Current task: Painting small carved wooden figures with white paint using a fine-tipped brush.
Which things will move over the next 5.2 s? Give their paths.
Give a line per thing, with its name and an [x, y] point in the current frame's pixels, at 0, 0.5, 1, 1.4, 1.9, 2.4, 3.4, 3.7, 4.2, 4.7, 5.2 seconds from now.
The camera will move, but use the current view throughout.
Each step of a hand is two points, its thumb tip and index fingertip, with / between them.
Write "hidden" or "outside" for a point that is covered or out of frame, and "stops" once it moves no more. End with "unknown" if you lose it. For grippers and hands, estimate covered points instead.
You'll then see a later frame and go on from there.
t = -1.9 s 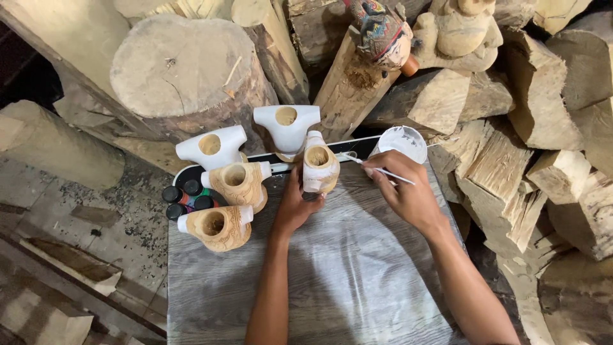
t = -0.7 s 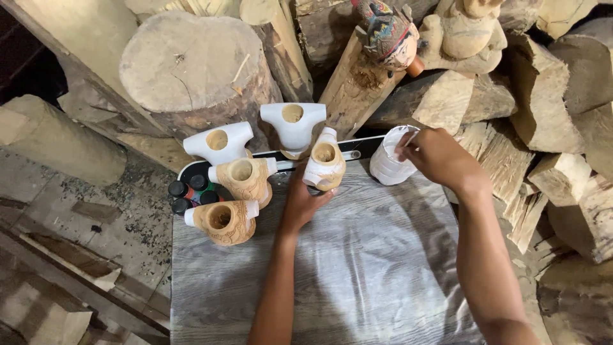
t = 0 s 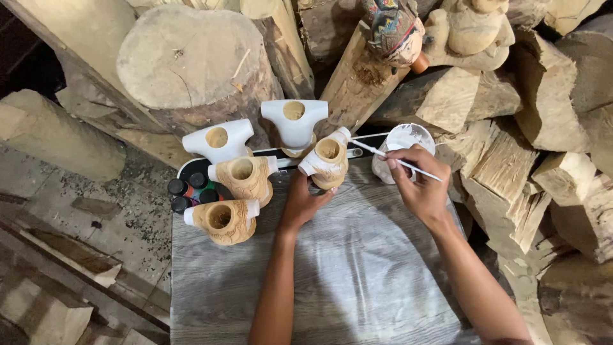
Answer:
left hand: [335, 191]/[318, 160] [334, 195]/[319, 168] [334, 196]/[319, 166] [333, 198]/[320, 171] stops
right hand: [387, 157]/[388, 155] [381, 166]/[377, 166] [382, 161]/[377, 161] [389, 159]/[384, 158] [382, 164]/[379, 163] [379, 164]/[373, 163] [383, 159]/[379, 157] [385, 161]/[379, 159] [386, 159]/[382, 156] [388, 156]/[383, 152] [388, 153]/[383, 147]

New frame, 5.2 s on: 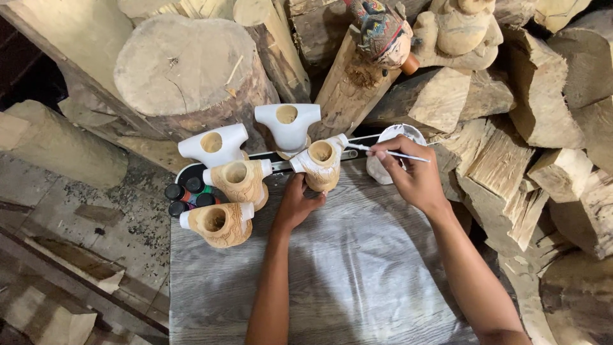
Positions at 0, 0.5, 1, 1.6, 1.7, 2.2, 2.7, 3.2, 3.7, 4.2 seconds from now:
thin white paintbrush: [387, 152] [387, 157] [380, 168] [383, 161] [384, 156] [382, 160] [383, 160] [422, 146] [410, 149] [432, 129]
right hand: [377, 153]/[372, 147] [377, 158]/[372, 155] [370, 170]/[365, 169] [374, 161]/[369, 159] [375, 156]/[369, 152] [373, 161]/[367, 159] [375, 160]/[369, 161] [407, 148]/[404, 144] [398, 159]/[415, 167] [422, 127]/[417, 134]

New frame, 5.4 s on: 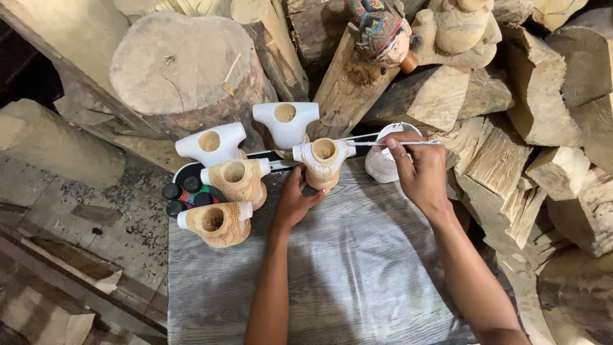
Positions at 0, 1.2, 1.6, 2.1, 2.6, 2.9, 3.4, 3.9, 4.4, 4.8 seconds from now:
thin white paintbrush: [393, 144] [431, 140] [380, 172] [422, 137] [431, 143] [369, 162] [362, 173] [363, 170] stops
right hand: [388, 137]/[377, 143] [415, 138]/[424, 135] [373, 172]/[378, 170] [415, 140]/[414, 134] [412, 139]/[414, 138] [356, 160]/[357, 159] [347, 171]/[343, 170] [347, 167]/[345, 169] stops

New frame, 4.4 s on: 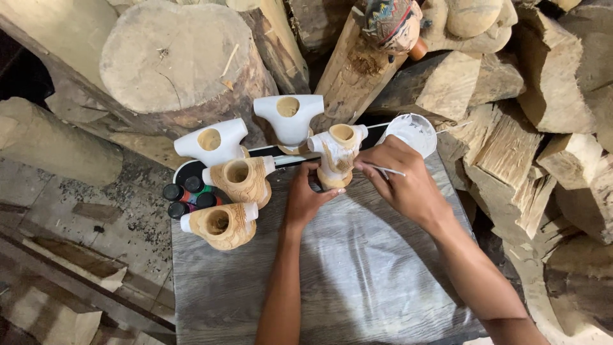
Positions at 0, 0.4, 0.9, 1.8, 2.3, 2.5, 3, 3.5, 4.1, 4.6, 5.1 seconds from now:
thin white paintbrush: [374, 167] [376, 168] [375, 166] [369, 160] [371, 159] [378, 156] [375, 158] [372, 153] [374, 156] [373, 156] [369, 160]
right hand: [358, 166]/[355, 166] [358, 164]/[356, 165] [359, 163]/[357, 163] [351, 160]/[349, 159] [355, 160]/[353, 162] [357, 158]/[356, 159] [354, 156]/[353, 156] [354, 151]/[353, 151] [355, 156]/[351, 157] [356, 155]/[354, 158] [354, 161]/[352, 162]

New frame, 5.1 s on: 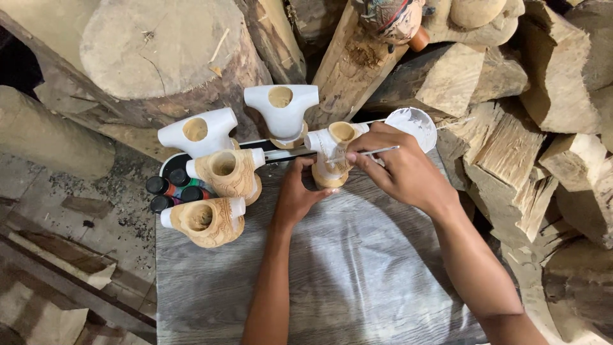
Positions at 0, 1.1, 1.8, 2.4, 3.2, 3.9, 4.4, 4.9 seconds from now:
thin white paintbrush: [364, 153] [373, 143] [380, 143] [380, 149] [378, 151] [379, 145] [416, 127] [414, 134]
right hand: [348, 153]/[345, 155] [352, 143]/[350, 143] [357, 145]/[357, 145] [358, 154]/[357, 157] [357, 156]/[361, 157] [362, 147]/[362, 149] [397, 134]/[397, 130] [398, 132]/[399, 146]

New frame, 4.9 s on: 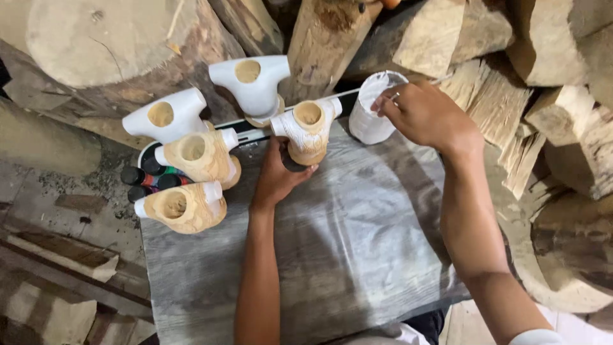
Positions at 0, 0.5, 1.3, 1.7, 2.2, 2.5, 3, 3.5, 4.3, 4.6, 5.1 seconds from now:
thin white paintbrush: [392, 99] [389, 94] [375, 153] [337, 180] [348, 182] [351, 171] [355, 168] [355, 171] [330, 185] [355, 169] [355, 169]
right hand: [374, 98]/[378, 113] [380, 99]/[378, 104] [372, 153]/[381, 153] [333, 185]/[332, 184] [341, 183]/[338, 181] [349, 175]/[346, 172] [353, 169]/[350, 168] [351, 171]/[349, 174] [327, 192]/[325, 190] [352, 172]/[350, 174] [350, 172]/[349, 173]

